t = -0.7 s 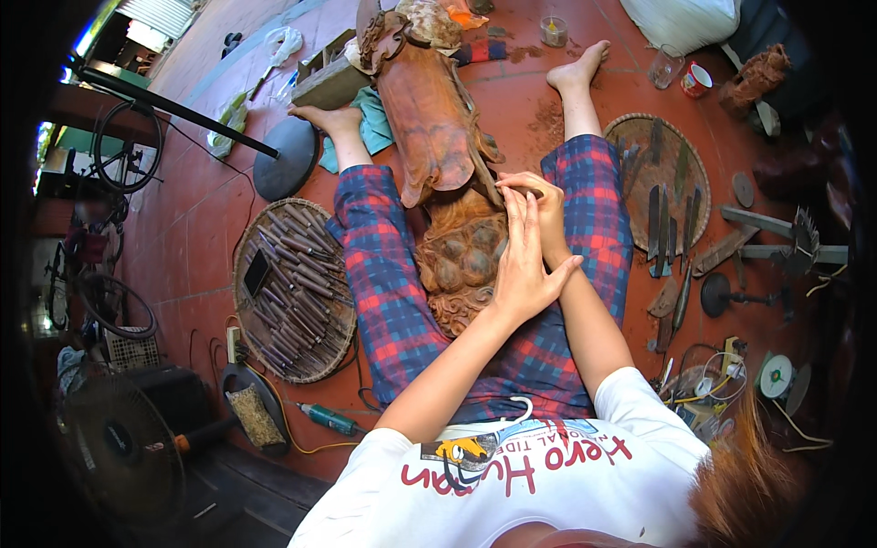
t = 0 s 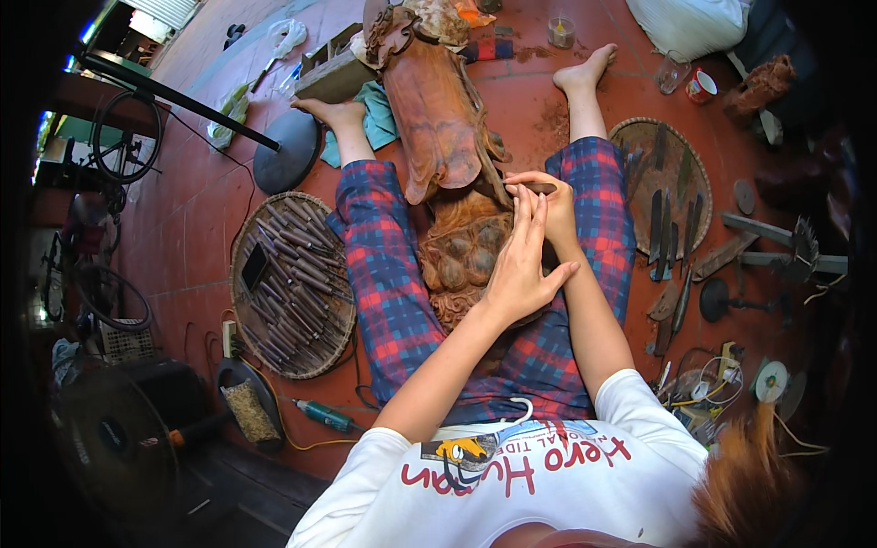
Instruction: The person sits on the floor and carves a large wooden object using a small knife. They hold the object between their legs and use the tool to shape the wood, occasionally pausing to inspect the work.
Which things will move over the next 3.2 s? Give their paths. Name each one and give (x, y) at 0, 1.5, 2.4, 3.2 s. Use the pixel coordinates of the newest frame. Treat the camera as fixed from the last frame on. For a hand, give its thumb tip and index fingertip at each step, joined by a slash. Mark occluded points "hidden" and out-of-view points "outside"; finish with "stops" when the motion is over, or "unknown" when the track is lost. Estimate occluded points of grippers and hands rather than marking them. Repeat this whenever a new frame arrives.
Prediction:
small flat steel carving knife: (532, 188) (550, 227) (502, 207) (510, 201)
left hand: (571, 265)/(541, 193) (538, 298)/(537, 293) (538, 298)/(535, 293) (521, 290)/(519, 281)
right hand: (515, 185)/(509, 182) (595, 194)/(549, 207) (494, 203)/(492, 194) (500, 200)/(500, 190)

